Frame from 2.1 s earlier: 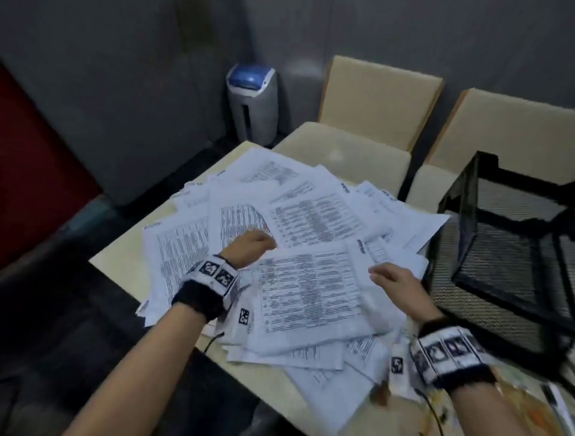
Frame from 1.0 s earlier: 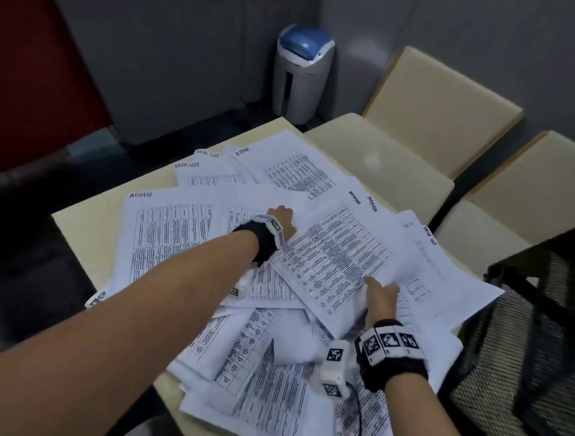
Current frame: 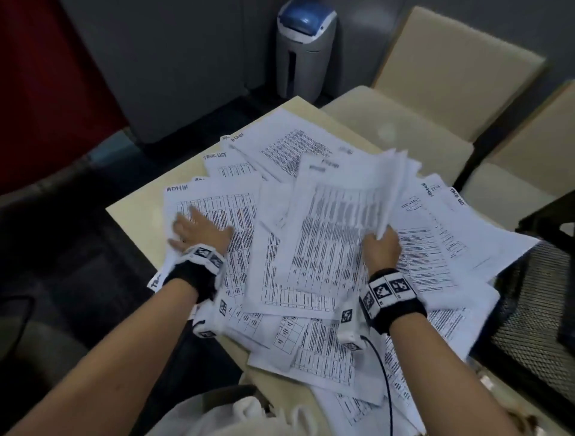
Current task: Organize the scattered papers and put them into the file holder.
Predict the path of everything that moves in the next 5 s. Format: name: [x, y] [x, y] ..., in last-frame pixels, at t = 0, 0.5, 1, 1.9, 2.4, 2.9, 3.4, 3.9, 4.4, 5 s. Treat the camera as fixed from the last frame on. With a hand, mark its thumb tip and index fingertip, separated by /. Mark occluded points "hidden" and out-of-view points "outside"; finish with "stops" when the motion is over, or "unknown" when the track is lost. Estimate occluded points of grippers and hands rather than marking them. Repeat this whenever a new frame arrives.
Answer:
stack of printed papers marked ADMIN: [337, 229] [284, 262] [338, 179] [360, 219] [375, 212] outside outside outside stops
stack of printed papers marked ADMIN: [296, 149] [296, 149] [296, 149] [296, 149] [296, 149] [296, 149] [296, 149] [296, 149] [296, 149] [301, 192]
left hand: [234, 227]/[191, 207] [261, 241]/[232, 231] [300, 208]/[291, 202] [350, 198]/[320, 160] [366, 246]/[347, 211] outside outside [479, 238]/[473, 207] [283, 271]/[289, 239] [228, 218]/[233, 188]
right hand: [371, 233]/[371, 231] [307, 262]/[331, 240] [368, 235]/[376, 246] [453, 244]/[485, 220] [438, 250]/[453, 232] outside outside outside [327, 235]/[340, 203] [296, 238]/[294, 242]

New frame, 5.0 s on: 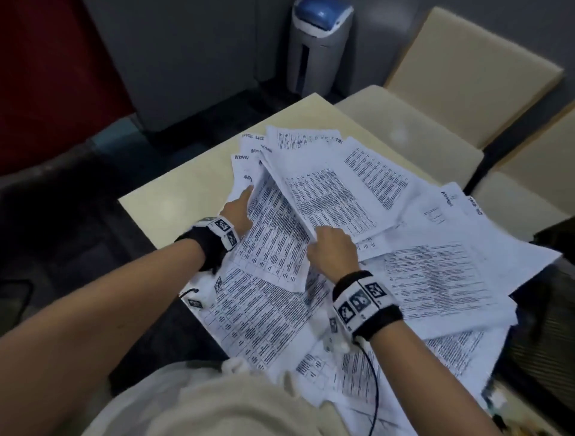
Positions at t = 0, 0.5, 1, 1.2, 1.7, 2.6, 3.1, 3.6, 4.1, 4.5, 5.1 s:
stack of printed papers marked ADMIN: [328, 198] [377, 128] [302, 234] [305, 234] [354, 199] [456, 180] [496, 167] [294, 241] [386, 134] [372, 185] [372, 205]
left hand: [245, 217]/[251, 187] [251, 231]/[245, 237] [263, 238]/[260, 240] [256, 198]/[280, 219] [273, 243]/[236, 215] [242, 233]/[240, 243] [245, 232]/[248, 242] [258, 236]/[242, 233] [302, 111]/[305, 108] [349, 126]/[327, 97] [335, 165]/[333, 153]
right hand: [316, 243]/[313, 247] [424, 173]/[419, 166] [283, 281]/[293, 266] [362, 267]/[376, 269] [395, 237]/[392, 245] [433, 265]/[463, 255] [466, 253]/[487, 234] [314, 267]/[333, 271] [393, 185]/[408, 182] [452, 190]/[533, 181] [431, 234]/[457, 211]

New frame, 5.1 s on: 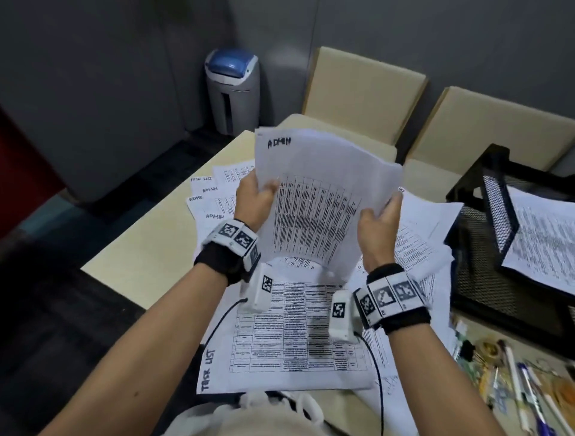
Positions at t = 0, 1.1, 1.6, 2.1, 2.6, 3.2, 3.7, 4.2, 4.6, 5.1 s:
stack of printed papers marked ADMIN: [319, 205] [456, 151] [551, 234] [550, 247] stops
stack of mixed printed papers: hidden hidden [411, 246] [411, 246] [386, 249] [342, 250] [402, 182] [290, 228] [304, 229] [324, 214]
left hand: [279, 178]/[275, 171] [438, 136]/[445, 131] [530, 242]/[531, 231] [468, 229]/[449, 205] [284, 289]/[276, 273] [298, 253]/[288, 246] [244, 256]/[200, 246] [232, 246]/[240, 252] [244, 220]/[226, 220] [241, 237]/[226, 233]
right hand: [365, 210]/[376, 187] [528, 231]/[533, 224] outside outside [397, 278]/[418, 278] [365, 258]/[384, 262] [418, 208]/[423, 204] [313, 244]/[316, 236] [337, 253]/[340, 230] [350, 231]/[349, 226]

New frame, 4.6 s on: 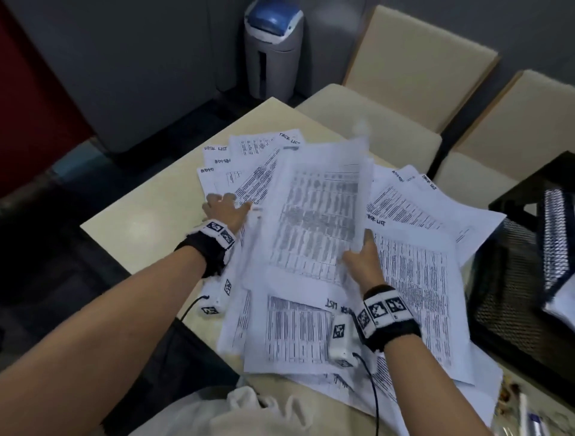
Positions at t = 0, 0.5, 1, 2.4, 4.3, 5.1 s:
stack of mixed printed papers: [314, 220] [340, 207] [303, 211] [351, 213] outside [562, 356]
stack of printed papers marked TASK LIST: [418, 292] [418, 292] [418, 292] [418, 292] [418, 292] [546, 354]
left hand: [251, 201]/[233, 197] [245, 218]/[231, 210] [273, 217]/[268, 214] [335, 175]/[343, 179] [505, 331]/[507, 336] [371, 281]/[370, 286]
right hand: [346, 254]/[355, 227] [366, 230]/[366, 223] [324, 234]/[354, 222] [407, 196]/[392, 160] outside [436, 318]/[458, 305]

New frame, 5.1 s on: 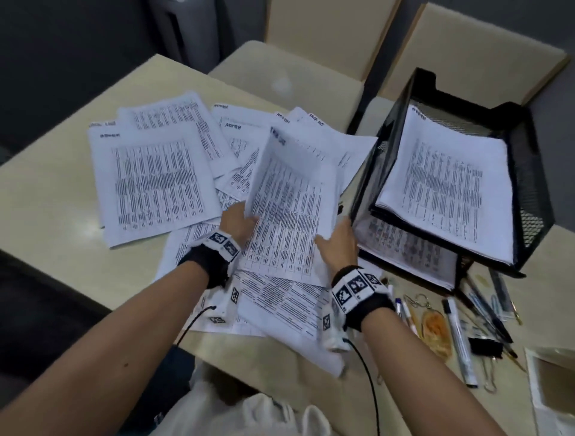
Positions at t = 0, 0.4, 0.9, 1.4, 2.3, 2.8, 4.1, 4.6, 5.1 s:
stack of printed papers marked TASK LIST: [289, 211] [296, 158] [298, 138] [290, 72] [156, 92] [163, 162] [397, 256] [413, 252] [393, 238]
left hand: [255, 214]/[254, 218] [246, 152]/[238, 151] [230, 200]/[221, 176] [167, 190]/[157, 182] [90, 108]/[82, 101] [120, 142]/[123, 129] [349, 245]/[343, 237] [366, 234]/[374, 240] [257, 219]/[245, 198]
right hand: [314, 235]/[337, 221] [328, 176]/[333, 177] [328, 153]/[332, 144] [318, 111]/[353, 94] [178, 151]/[226, 133] [189, 171]/[238, 147] [423, 298]/[423, 284] [453, 264]/[453, 262] [332, 228]/[330, 223]

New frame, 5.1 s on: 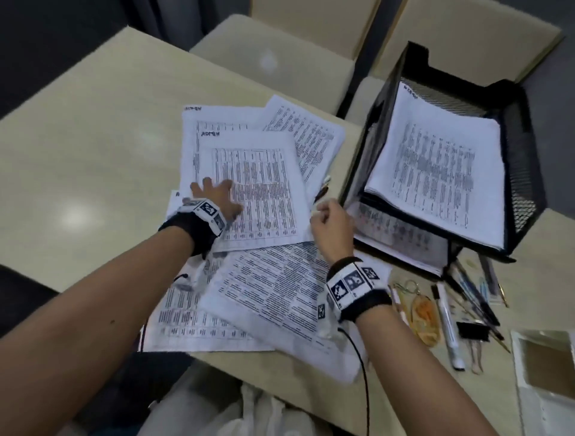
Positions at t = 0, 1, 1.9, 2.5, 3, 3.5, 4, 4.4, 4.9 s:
stack of printed table sheets: [252, 191] [144, 64] [180, 246] [223, 227] [217, 236] [203, 67] [207, 155] [228, 166] [379, 246]
left hand: [241, 207]/[229, 185] [101, 48]/[82, 60] [136, 228]/[127, 234] [143, 215]/[140, 233] [170, 229]/[169, 227] [99, 79]/[77, 56] [142, 134]/[136, 118] [177, 167]/[174, 157] [354, 227]/[340, 220]
right hand: [319, 215]/[317, 210] [212, 226]/[240, 179] [292, 198]/[294, 198] [281, 207]/[284, 206] [239, 230]/[281, 223] [249, 89]/[269, 59] [253, 180]/[263, 157] [276, 197]/[281, 190] [416, 321]/[412, 302]

